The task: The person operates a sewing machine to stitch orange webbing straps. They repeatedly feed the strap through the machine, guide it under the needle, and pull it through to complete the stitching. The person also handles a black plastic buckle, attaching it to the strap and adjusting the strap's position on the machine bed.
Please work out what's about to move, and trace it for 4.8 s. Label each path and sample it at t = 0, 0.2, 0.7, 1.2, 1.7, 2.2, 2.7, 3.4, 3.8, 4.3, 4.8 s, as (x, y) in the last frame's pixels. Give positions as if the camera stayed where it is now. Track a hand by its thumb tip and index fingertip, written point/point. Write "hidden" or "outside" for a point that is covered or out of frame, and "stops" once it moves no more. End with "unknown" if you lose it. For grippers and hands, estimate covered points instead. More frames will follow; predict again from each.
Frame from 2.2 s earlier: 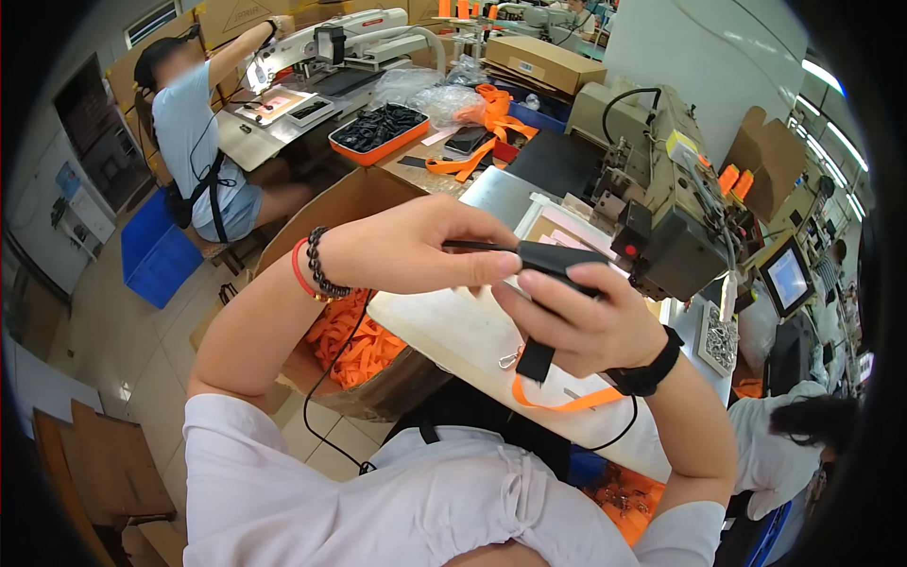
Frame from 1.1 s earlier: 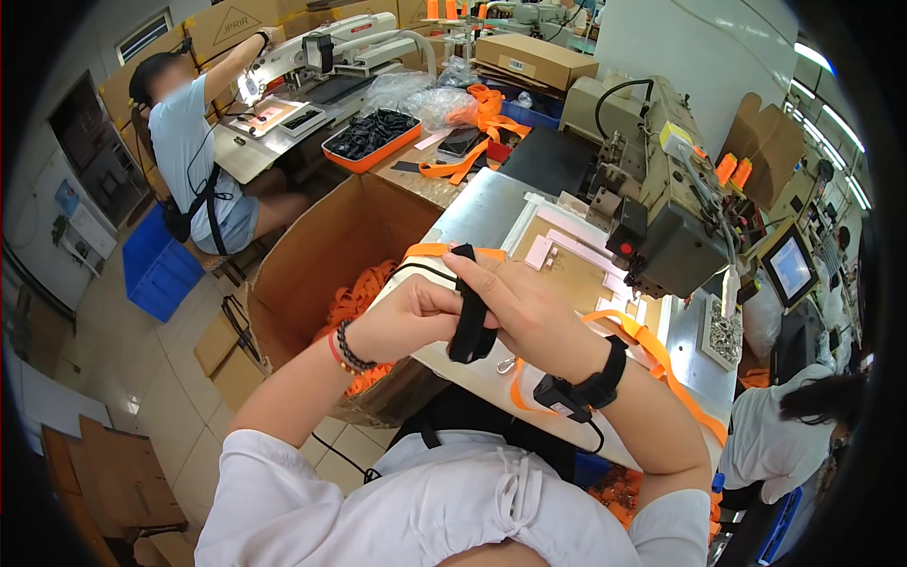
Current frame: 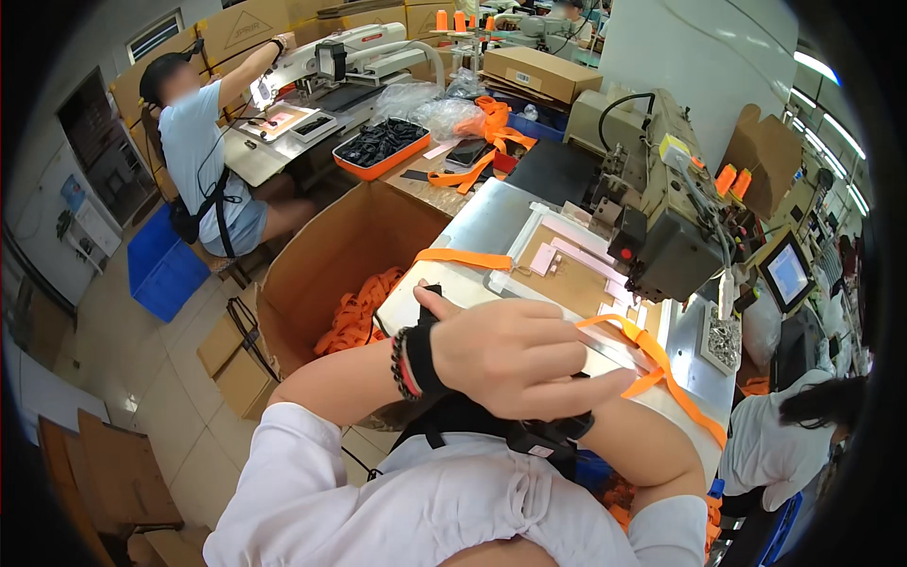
black wrist camera with strap: (422, 352) (426, 368) (454, 371) (475, 266) (469, 259) (465, 258) (465, 256) (458, 269) (459, 289) (486, 304) (498, 289)
left hand: (594, 415)/(642, 365) (616, 390)/(645, 416) (633, 424)/(643, 437) (617, 209)/(602, 208) (597, 184)/(575, 193) (572, 166)/(554, 179) (561, 167)/(544, 180) (576, 183)/(559, 191) (595, 140)/(596, 159) (629, 168)/(631, 185) (568, 140)/(585, 149)
right hand: (456, 394)/(421, 336) (458, 403)/(425, 349) (485, 391)/(470, 346) (491, 312)/(511, 298) (488, 297)/(504, 279) (483, 295)/(500, 276) (492, 282)/(502, 275) (458, 334)/(457, 318) (513, 289)/(508, 270) (497, 312)/(495, 268) (507, 295)/(511, 284)

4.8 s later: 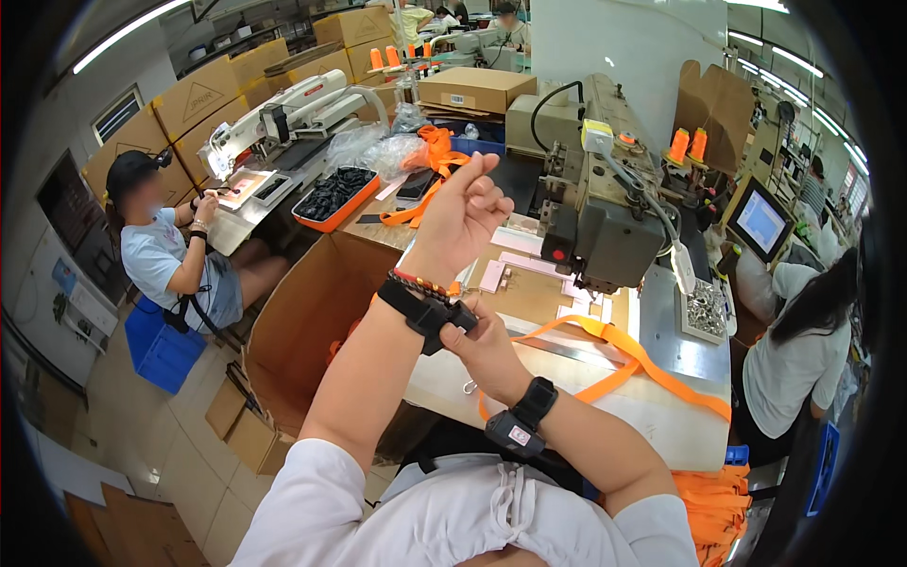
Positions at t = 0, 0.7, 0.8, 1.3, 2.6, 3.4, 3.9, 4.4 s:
black wrist camera with strap: (437, 318) (449, 339) (449, 340) (436, 386) (442, 451) (433, 456) (451, 322) (456, 319)
left hand: (474, 159)/(492, 163) (543, 197)/(548, 213) (545, 198)/(547, 210) (584, 254)/(587, 264) (576, 517)/(568, 504) (602, 515)/(596, 521) (521, 182)/(518, 194) (506, 195)/(513, 206)
right hand: (444, 322)/(451, 310) (444, 345)/(463, 342) (444, 346)/(462, 343) (470, 315)/(428, 348) (448, 399)/(452, 405) (466, 395)/(440, 388) (456, 334)/(449, 331) (453, 328)/(454, 331)

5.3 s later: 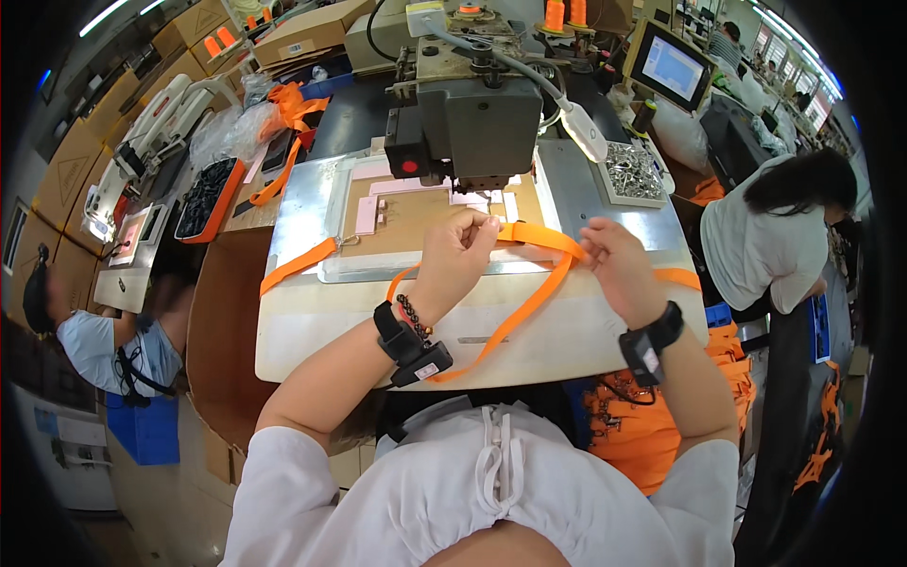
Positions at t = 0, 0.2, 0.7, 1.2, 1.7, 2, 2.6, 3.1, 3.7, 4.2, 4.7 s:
black wrist camera with strap: (412, 354) (403, 349) (380, 346) (388, 363) (404, 345) (404, 345) (400, 365) (372, 346) (386, 343) (391, 330) (394, 328)
orange webbing strap with buckle and clip: (536, 235) (519, 223) (517, 229) (511, 229) (512, 231) (517, 234) (511, 246) (501, 260) (518, 245) (514, 250) (525, 245)
left hand: (494, 224)/(497, 234) (471, 218)/(479, 230) (442, 232)/(452, 242) (451, 235)/(463, 247) (470, 204)/(478, 213) (494, 235)/(493, 240) (480, 238)/(480, 230) (477, 250)/(487, 250) (493, 254)/(499, 238) (497, 244)/(505, 249) (498, 240)/(504, 244)
right hand: (593, 229)/(588, 222) (557, 211)/(552, 203) (561, 195)/(559, 191) (542, 221)/(549, 218) (525, 249)/(524, 224) (525, 251)/(520, 227) (515, 267)/(504, 233) (519, 266)/(499, 241) (517, 258)/(513, 229) (520, 242)/(517, 238) (526, 243)/(518, 236)

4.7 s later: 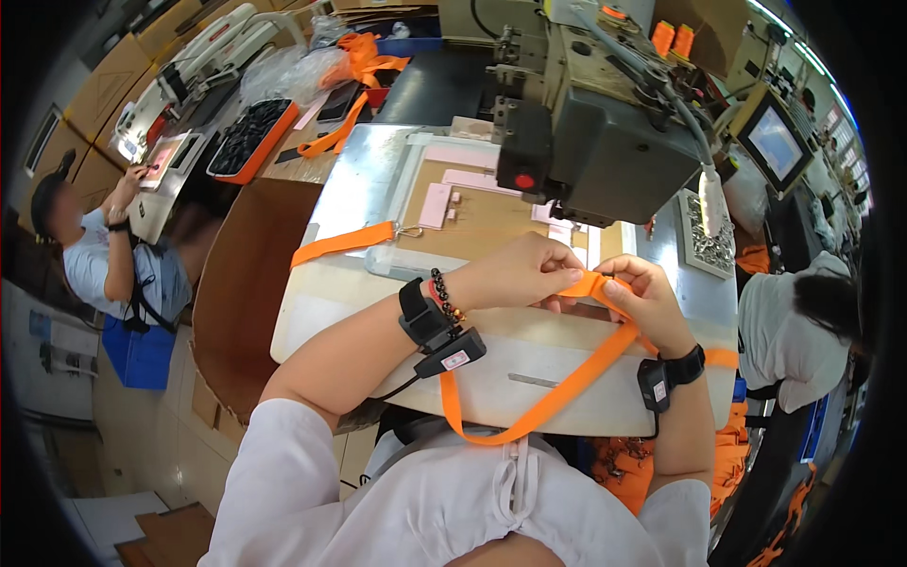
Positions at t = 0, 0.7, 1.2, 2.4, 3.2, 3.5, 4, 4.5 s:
black wrist camera with strap: (439, 340) (326, 375) (254, 370) (200, 420) (467, 371) (454, 377) (448, 370) (444, 367)
orange webbing strap with buckle and clip: (598, 285) (587, 278) (580, 287) (599, 294) stops
left hand: (579, 277)/(578, 279) (528, 215)/(531, 212) (545, 51)/(533, 87) unknown
right hand: (602, 285)/(594, 273) (597, 284)/(595, 270) (609, 319)/(606, 303) (405, 458)/(372, 418) (468, 409)/(464, 370) (460, 409)/(452, 369) (445, 395)/(443, 378) (441, 397)/(445, 388)

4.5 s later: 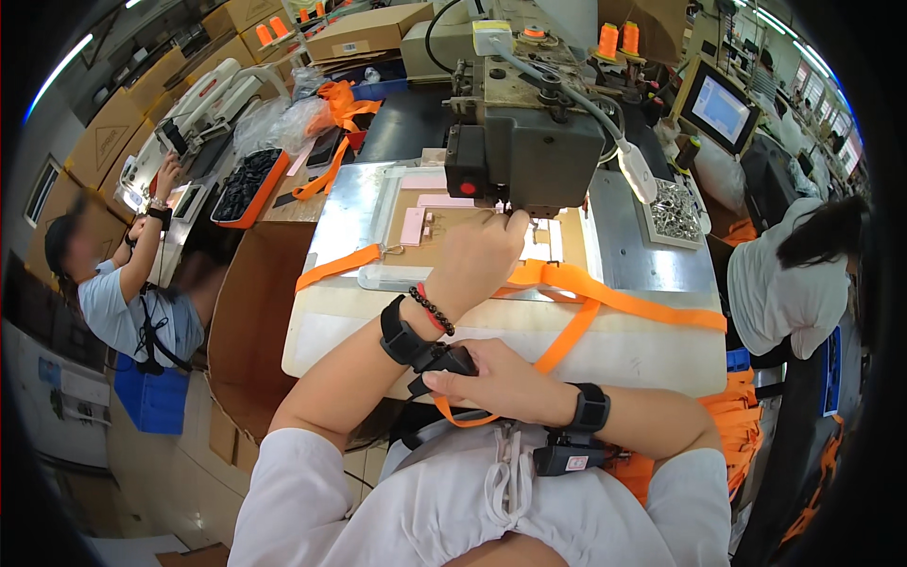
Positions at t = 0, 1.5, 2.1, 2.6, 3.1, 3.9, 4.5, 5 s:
black wrist camera with strap: (429, 357) (426, 361) (430, 367) (428, 368) (413, 345) (430, 342) (432, 324) (427, 348)
orange webbing strap with buckle and clip: (556, 275) (554, 289) (542, 282) (543, 282) (553, 266) (543, 260) (545, 253) (551, 249)
left hand: (517, 232)/(516, 222) (544, 287)/(543, 283) (532, 279)/(531, 268) (533, 276)/(527, 269) (529, 253)/(537, 267) (529, 257)/(526, 266) (528, 247)/(526, 255) (526, 244)/(525, 237)
right hand: (427, 381)/(434, 378) (556, 290)/(559, 299) (548, 289)/(543, 292) (549, 282)/(541, 284) (557, 269)/(549, 267) (545, 288)/(540, 257) (465, 339)/(448, 315) (464, 362)/(447, 343)

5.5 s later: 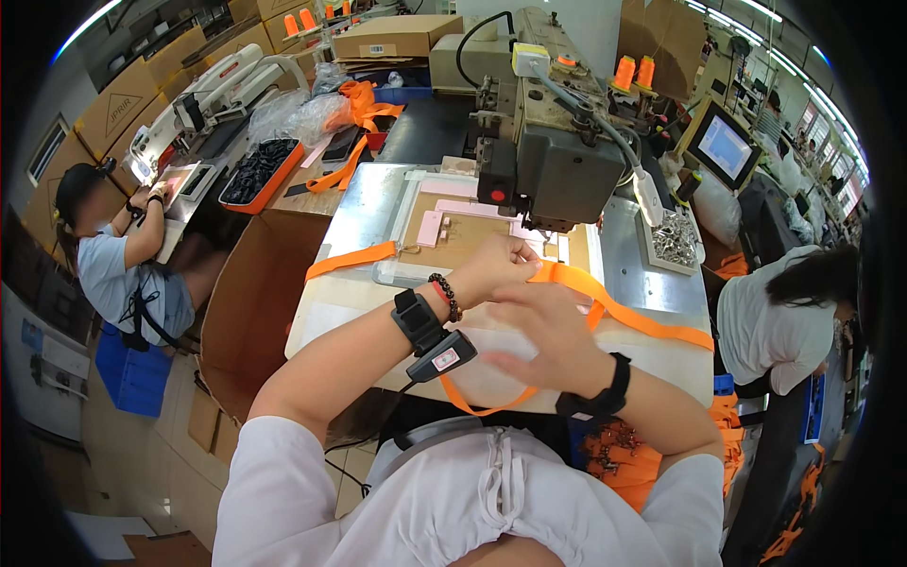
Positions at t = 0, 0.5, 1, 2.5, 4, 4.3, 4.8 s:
black wrist camera with strap: (432, 344) (464, 329) (470, 321) (456, 346) (475, 324) (491, 322) (499, 344)
left hand: (541, 267)/(534, 272) (551, 268)/(546, 267) (528, 256)/(523, 252) (525, 261)/(523, 254) (529, 241)/(528, 226) (524, 311)/(541, 275) (515, 357)/(555, 281)
right hand: (495, 343)/(494, 313) (450, 346)/(472, 307) (473, 319)/(499, 296) (496, 318)/(502, 309) (467, 359)/(467, 318) (496, 357)/(495, 320) (514, 369)/(503, 334)

